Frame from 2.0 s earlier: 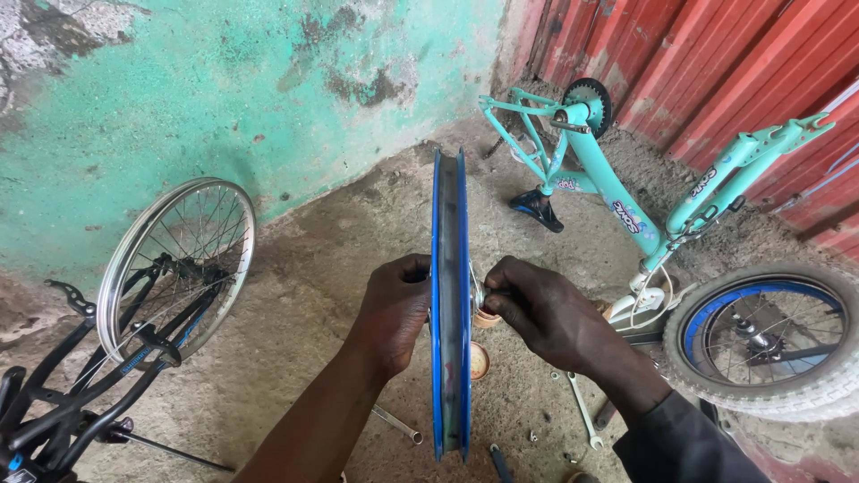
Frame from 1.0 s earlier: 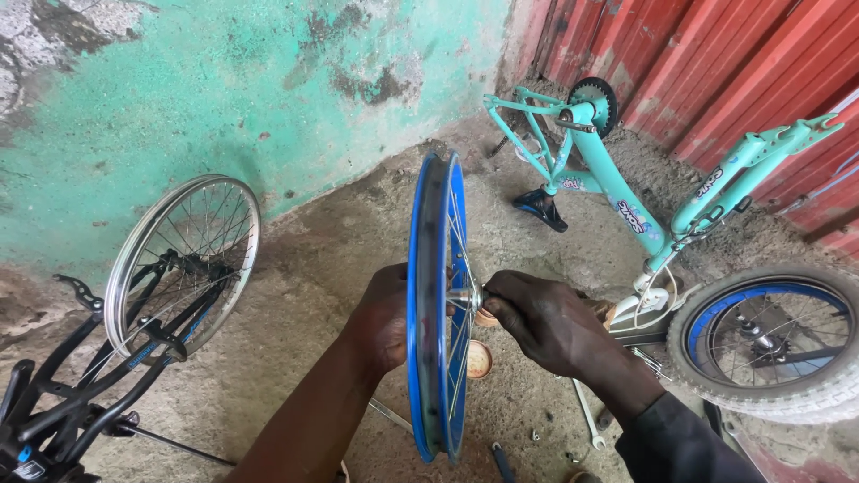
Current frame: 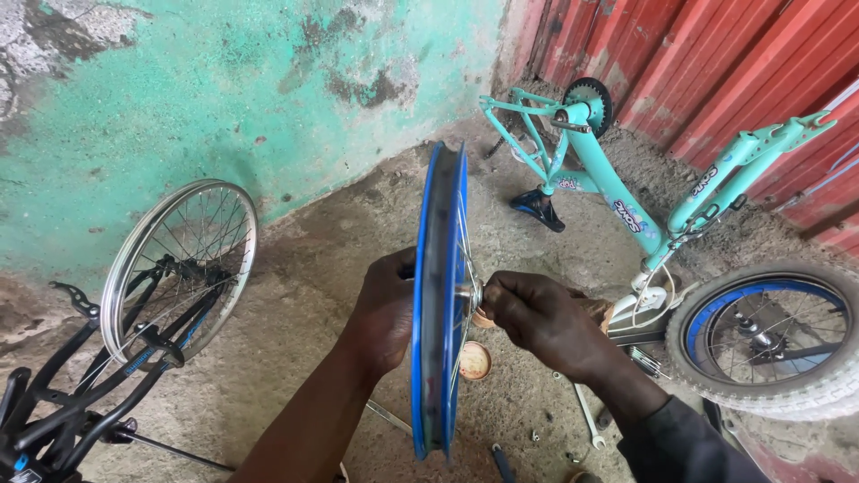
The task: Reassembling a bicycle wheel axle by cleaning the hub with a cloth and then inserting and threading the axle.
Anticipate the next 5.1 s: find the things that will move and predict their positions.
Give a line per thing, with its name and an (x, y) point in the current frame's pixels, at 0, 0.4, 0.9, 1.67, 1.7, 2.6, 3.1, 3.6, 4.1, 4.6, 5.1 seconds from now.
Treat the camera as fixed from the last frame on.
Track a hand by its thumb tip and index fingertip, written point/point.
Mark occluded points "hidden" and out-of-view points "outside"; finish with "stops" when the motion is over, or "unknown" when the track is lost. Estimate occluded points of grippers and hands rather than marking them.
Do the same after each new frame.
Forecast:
blue-rimmed bicycle wheel with axle: (442, 297) (440, 293) (445, 297) (509, 274) (509, 272) (490, 276) (436, 283) (426, 284) (432, 280) (442, 283) (436, 280)
left hand: (462, 274)/(460, 273) (463, 276)/(462, 268) (461, 276)/(461, 268) (421, 242)/(435, 255) (417, 238)/(437, 266) (434, 255)/(443, 279) (425, 245)/(449, 274) (412, 251)/(437, 276) (413, 257)/(432, 279) (417, 256)/(431, 272) (416, 252)/(428, 269)
right hand: (488, 289)/(489, 314) (492, 289)/(491, 302) (489, 297)/(486, 303) (500, 259)/(495, 283) (503, 262)/(498, 286) (517, 259)/(498, 286) (504, 264)/(494, 292) (516, 270)/(513, 261) (518, 280)/(519, 254) (506, 287)/(504, 247) (499, 286)/(493, 262)

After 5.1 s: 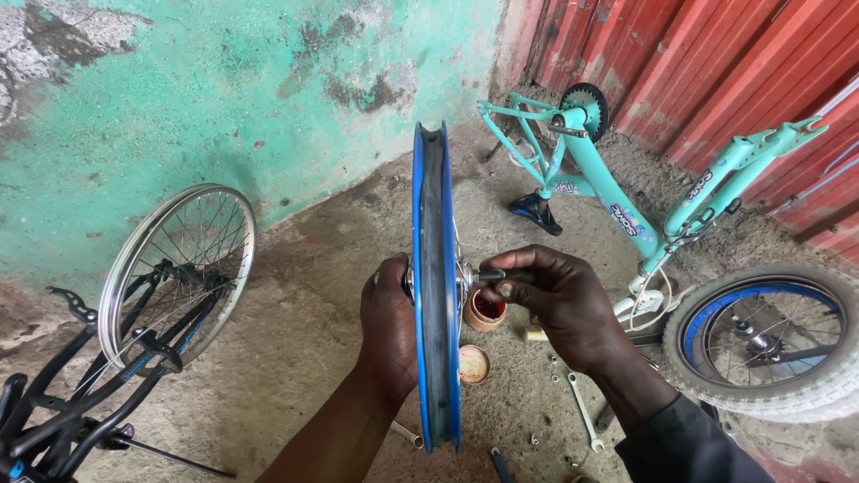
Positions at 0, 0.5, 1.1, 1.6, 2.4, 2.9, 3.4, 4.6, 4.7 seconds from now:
right hand: (498, 288)/(493, 265) (504, 280)/(503, 250) (507, 276)/(518, 229) (496, 288)/(501, 245) (494, 283)/(490, 261) (492, 286)/(488, 264) (496, 287)/(493, 266) (498, 281)/(492, 268) (503, 272)/(492, 282)

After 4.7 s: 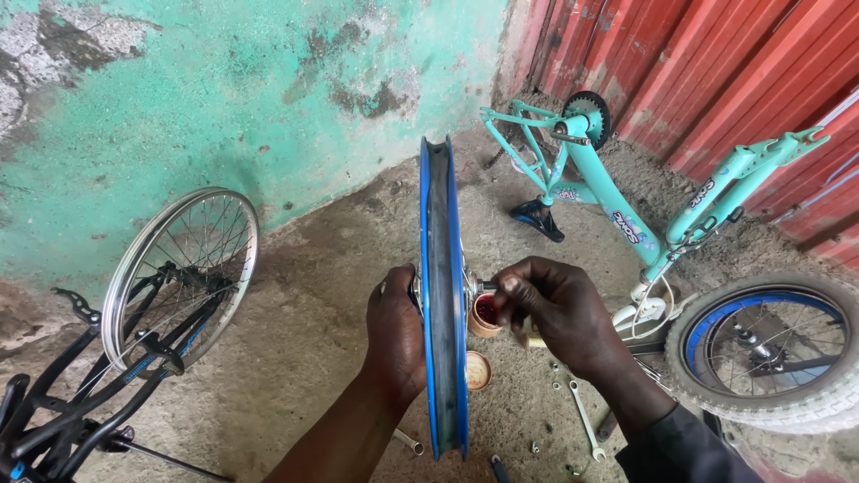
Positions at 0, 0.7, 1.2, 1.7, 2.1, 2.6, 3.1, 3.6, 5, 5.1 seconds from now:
small metal axle nut: (498, 284) (508, 299) (501, 293) (513, 281) (517, 282) (508, 283) (508, 292) (503, 284) (500, 291) (502, 294)
left hand: (422, 263)/(434, 280) (417, 269)/(417, 295) (417, 266)/(420, 296) (418, 241)/(440, 270) (424, 237)/(445, 268) (392, 262)/(406, 282) (419, 250)/(435, 277) (428, 255)/(446, 286) (422, 267)/(437, 300) (426, 267)/(442, 298)
right hand: (506, 278)/(495, 288) (492, 317)/(489, 302) (500, 300)/(504, 316) (508, 292)/(504, 294) (508, 287)/(505, 288) (502, 291)/(503, 290) (508, 288)/(508, 303) (497, 295)/(500, 280) (491, 304)/(499, 298) (492, 304)/(496, 291)

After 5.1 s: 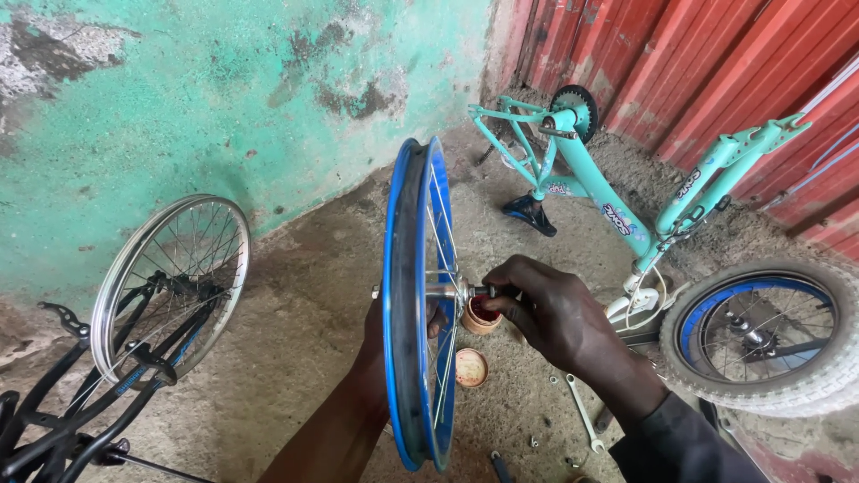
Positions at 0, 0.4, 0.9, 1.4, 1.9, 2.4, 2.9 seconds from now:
right hand: (482, 302)/(486, 289) (494, 274)/(495, 335) (480, 301)/(489, 304) (493, 290)/(497, 328) (489, 305)/(495, 318) (495, 305)/(489, 314) (487, 293)/(486, 316)

